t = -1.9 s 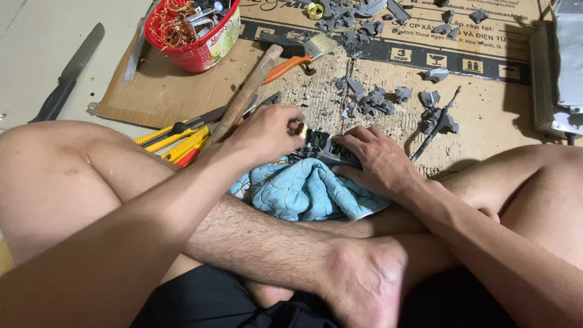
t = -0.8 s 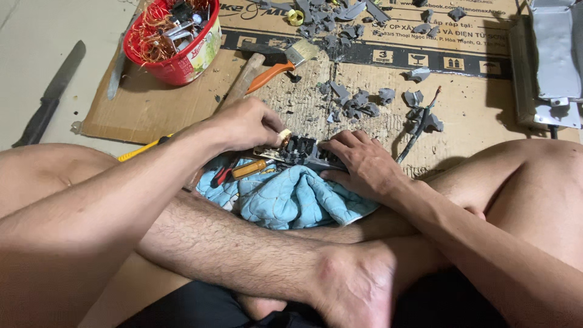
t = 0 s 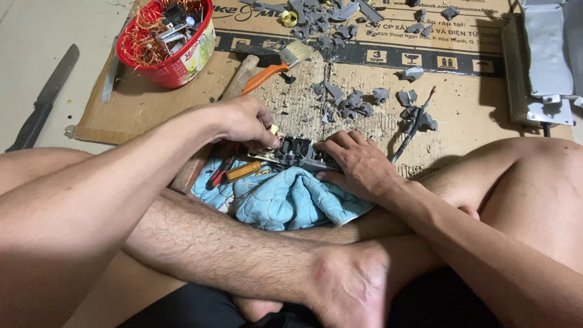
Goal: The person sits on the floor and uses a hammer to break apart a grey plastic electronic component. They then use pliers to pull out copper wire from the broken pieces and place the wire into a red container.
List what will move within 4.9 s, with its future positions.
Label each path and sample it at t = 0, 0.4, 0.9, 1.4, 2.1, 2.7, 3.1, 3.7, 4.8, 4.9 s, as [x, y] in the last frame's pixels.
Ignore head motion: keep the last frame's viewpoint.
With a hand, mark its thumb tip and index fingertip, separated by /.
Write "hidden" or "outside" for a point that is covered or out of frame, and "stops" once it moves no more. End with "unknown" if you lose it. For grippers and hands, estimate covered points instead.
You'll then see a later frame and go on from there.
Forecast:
circuit board with grey potting and black cable: [315, 155] [315, 153] [331, 138] [332, 139] [325, 137] stops
copper wire coil with yellow tape: [274, 133] [271, 127] [291, 115] stops
small orange-handled screwdriver: [254, 168] [254, 168] [254, 168] [262, 165] [272, 144] hidden hidden hidden hidden hidden
left hand: [274, 143]/[271, 132] [267, 137]/[265, 119] [220, 133]/[217, 142] [261, 176]/[253, 170] [276, 146]/[276, 152] [276, 136]/[285, 138] [280, 139]/[286, 143] [291, 149]/[294, 155] [304, 150]/[300, 148] [300, 149]/[297, 147]
right hand: [317, 177]/[319, 148] [316, 172]/[320, 147] [337, 160]/[344, 135] [335, 159]/[346, 135] [301, 148]/[334, 125] [304, 149]/[331, 127] [303, 149]/[331, 128] [314, 155]/[337, 129] [323, 163]/[338, 132] [323, 162]/[337, 132]

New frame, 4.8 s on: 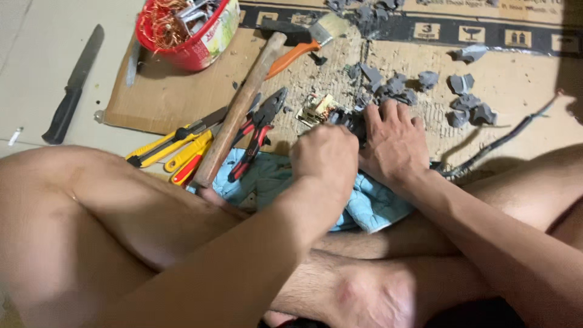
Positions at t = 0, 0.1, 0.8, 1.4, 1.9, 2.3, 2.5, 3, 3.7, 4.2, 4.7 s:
circuit board with grey potting and black cable: [357, 127] [356, 128] [358, 128] [357, 128] [358, 129] [354, 123] [356, 126] [353, 128] [358, 152] stops
copper wire coil with yellow tape: [320, 108] [320, 108] [320, 108] [320, 108] [320, 108] [320, 108] [320, 108] [320, 108] [309, 134] [304, 139] [304, 137]
small orange-handled screwdriver: hidden hidden hidden hidden hidden [267, 165] [266, 175] [238, 196] stops
left hand: [333, 147]/[329, 143] [329, 145]/[326, 142] [311, 139]/[315, 139] [326, 143]/[325, 140] [320, 121]/[316, 123] [281, 162]/[285, 155] [274, 159]/[278, 163] [266, 131]/[262, 123] [310, 139]/[307, 132] [311, 144]/[298, 132] [311, 152]/[306, 137]
right hand: [354, 156]/[373, 122] [353, 156]/[372, 122] [339, 149]/[371, 121] [344, 148]/[371, 119] [338, 145]/[372, 123] [331, 138]/[358, 106] [323, 130]/[341, 107] [323, 121]/[337, 111] [316, 152]/[324, 141] stops

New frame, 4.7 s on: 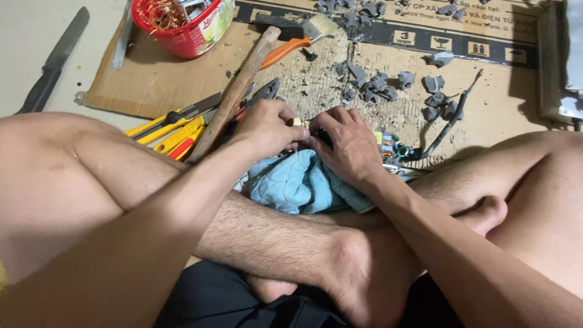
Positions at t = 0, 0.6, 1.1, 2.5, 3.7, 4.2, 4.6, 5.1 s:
circuit board with grey potting and black cable: [346, 141] [341, 144] [334, 142] [336, 140] stops
copper wire coil with yellow tape: [298, 124] [292, 130] [287, 130] [293, 119] [294, 126] [297, 127] [298, 124] [289, 127]
left hand: [306, 136]/[300, 124] [272, 139]/[266, 129] [244, 111]/[242, 107] [298, 132]/[288, 100] [292, 132]/[291, 132] [299, 137]/[301, 140] [297, 127]/[297, 130] [274, 118]/[277, 139]
right hand: [311, 140]/[314, 131] [309, 139]/[317, 132] [307, 138]/[315, 131] [306, 135]/[319, 118] [307, 136]/[316, 124] stops

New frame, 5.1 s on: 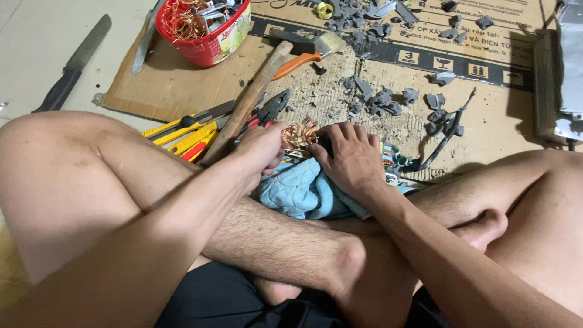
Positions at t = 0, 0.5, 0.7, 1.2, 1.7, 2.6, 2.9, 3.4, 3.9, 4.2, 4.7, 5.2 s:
circuit board with grey potting and black cable: [346, 151] [347, 151] [347, 154] [356, 160] stops
copper wire coil with yellow tape: [299, 136] [296, 135] [302, 137] [292, 134] [290, 133] [286, 130] [282, 125] [282, 141] [285, 133] [282, 135] [284, 134] [283, 129]
left hand: [285, 127]/[287, 147] [274, 132]/[275, 148] [287, 148]/[287, 158] [284, 137]/[289, 129] [282, 126]/[287, 126] [289, 127]/[293, 119] [290, 126]/[291, 126] [290, 130]/[295, 126] [280, 122]/[287, 115] [283, 122]/[288, 114] [287, 124]/[287, 117] [282, 125]/[282, 115]
right hand: [311, 146]/[324, 133] [312, 146]/[325, 134] [311, 148]/[314, 111] [303, 137]/[297, 141] [300, 138]/[290, 111] [296, 120]/[295, 120] [286, 115]/[292, 128] [283, 131]/[289, 136] [291, 124]/[286, 129] [288, 129]/[291, 123] [287, 132]/[293, 125] [297, 133]/[288, 122]

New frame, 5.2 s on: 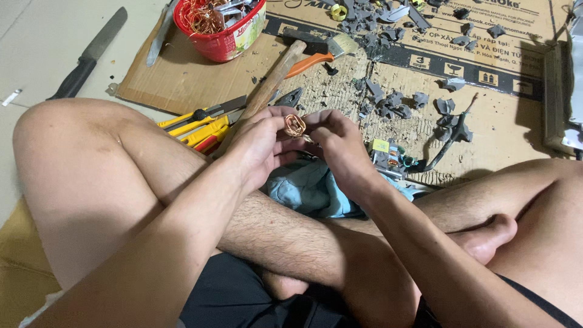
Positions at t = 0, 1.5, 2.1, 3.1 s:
right hand: [309, 131]/[300, 120] [301, 124]/[309, 126] [306, 127]/[308, 130] [304, 125]/[303, 119]

